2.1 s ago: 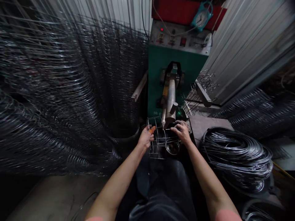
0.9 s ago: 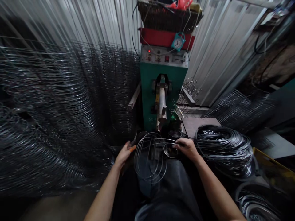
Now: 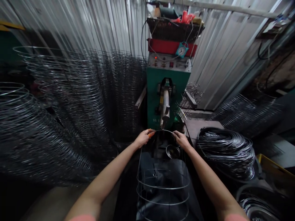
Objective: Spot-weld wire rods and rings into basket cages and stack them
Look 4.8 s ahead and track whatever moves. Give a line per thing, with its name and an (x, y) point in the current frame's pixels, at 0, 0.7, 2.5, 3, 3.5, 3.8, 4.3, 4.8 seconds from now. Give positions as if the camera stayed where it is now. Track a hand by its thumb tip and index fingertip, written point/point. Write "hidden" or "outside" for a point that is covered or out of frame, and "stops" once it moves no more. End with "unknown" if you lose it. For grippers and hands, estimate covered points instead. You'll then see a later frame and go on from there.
wire basket cage with arched handle: (163, 181) (163, 178) (159, 176) (159, 175) (153, 179) (148, 174) (152, 163) (148, 160)
left hand: (155, 131)/(155, 131) (155, 131)/(159, 128) (134, 167)/(134, 184) (139, 181)/(147, 182) (139, 192)/(137, 186) (142, 187)/(138, 179) (153, 172)/(146, 168) (149, 169)/(144, 166)
right hand: (172, 132)/(171, 135) (170, 133)/(166, 130) unknown

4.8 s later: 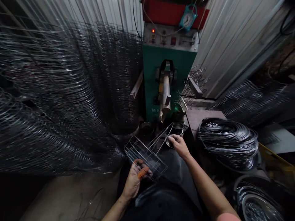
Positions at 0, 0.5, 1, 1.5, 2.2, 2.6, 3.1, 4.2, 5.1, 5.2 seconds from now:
wire basket cage with arched handle: (147, 157) (147, 156) (147, 159) (151, 158) (148, 144) (148, 143) (146, 141) (151, 154) (148, 156) (148, 155)
left hand: (148, 167)/(142, 163) (147, 164)/(143, 159) (150, 156)/(142, 141) (164, 140)/(159, 138) (163, 128)/(159, 126) (162, 127)/(158, 126) (160, 125)/(156, 125) (142, 178)/(141, 168) (146, 152)/(140, 150) (145, 153)/(140, 151)
right hand: (169, 137)/(168, 142) (167, 134)/(167, 139) (165, 137)/(166, 144) (166, 132)/(166, 138) (165, 122)/(166, 126) (162, 146)/(160, 145) (160, 147)/(157, 149) (230, 179)/(228, 180) unknown

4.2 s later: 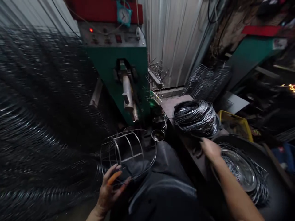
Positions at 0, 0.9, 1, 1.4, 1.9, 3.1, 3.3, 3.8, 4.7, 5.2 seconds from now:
wire basket cage with arched handle: (128, 153) (128, 156) (128, 156) (126, 158) (124, 158) (129, 157) (126, 152) (123, 146) stops
left hand: (127, 179)/(121, 171) (123, 154)/(118, 155) (123, 155)/(119, 156) (121, 157)/(117, 159) (121, 157)/(116, 159) (140, 136)/(136, 132) (138, 132)/(136, 130) (134, 126)/(131, 126) (133, 124)/(129, 125) (132, 125)/(127, 123)

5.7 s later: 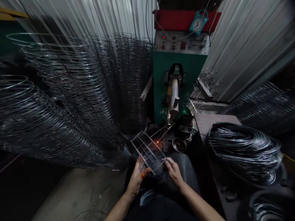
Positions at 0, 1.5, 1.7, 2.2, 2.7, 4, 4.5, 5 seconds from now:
round wire basket cage: hidden (106, 156) (106, 152) (102, 154) (143, 161) (169, 162) (169, 159) (166, 161)
curved wire handle rod: hidden hidden hidden hidden hidden (256, 132) (255, 133) outside
left hand: (149, 167)/(142, 154) (103, 169)/(98, 167) (114, 155)/(109, 157) (100, 150)/(97, 151) (118, 144)/(119, 144) (171, 158)/(167, 150) (171, 156)/(166, 150) (167, 155)/(165, 149)
right hand: (166, 161)/(161, 162) (155, 173)/(156, 171) (154, 173)/(155, 172) (154, 178)/(154, 175) (170, 161)/(166, 153) (253, 134)/(258, 133) (267, 140)/(269, 142) outside

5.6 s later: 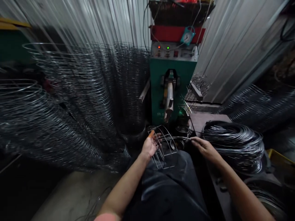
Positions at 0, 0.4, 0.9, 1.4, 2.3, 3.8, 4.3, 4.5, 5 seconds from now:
round wire basket cage: (163, 147) (158, 144) (154, 147) (157, 132) (160, 131) (160, 128) stops
curved wire handle rod: (182, 138) (168, 140) (176, 127) (176, 129) (175, 123) stops
left hand: (154, 130)/(160, 134) (158, 134)/(161, 136) (157, 147)/(156, 145) (159, 128)/(157, 130) (162, 124)/(159, 126) (161, 122)/(159, 124) (162, 120)/(159, 121) stops
right hand: (192, 141)/(188, 141) (171, 144)/(169, 144) (180, 130)/(179, 128) (177, 130)/(177, 130) (176, 123)/(175, 123) (173, 125)/(172, 126) (173, 123)/(173, 124) stops

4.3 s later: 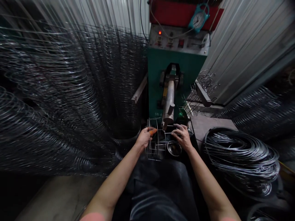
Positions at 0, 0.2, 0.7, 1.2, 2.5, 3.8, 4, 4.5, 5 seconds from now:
round wire basket cage: (156, 139) (155, 138) (154, 138) (143, 172) (145, 185) (155, 157) (156, 151) (159, 146) (159, 146)
curved wire handle rod: (173, 133) (173, 131) (172, 132) (186, 146) (173, 161) (173, 144) (173, 139) (172, 132) (173, 130)
left hand: (159, 129)/(155, 130) (158, 128)/(155, 128) (157, 128)/(154, 129) (132, 152)/(134, 152) (146, 196)/(138, 177) (155, 154)/(145, 141) (157, 148)/(147, 137) (159, 139)/(149, 132) (159, 137)/(149, 131)
right hand: (172, 133)/(171, 133) (171, 131)/(170, 132) (170, 132)/(169, 132) (184, 177)/(180, 161) (180, 165)/(173, 166) (175, 138)/(176, 137) (174, 134)/(175, 133) (173, 127)/(174, 127) (173, 125)/(174, 125)

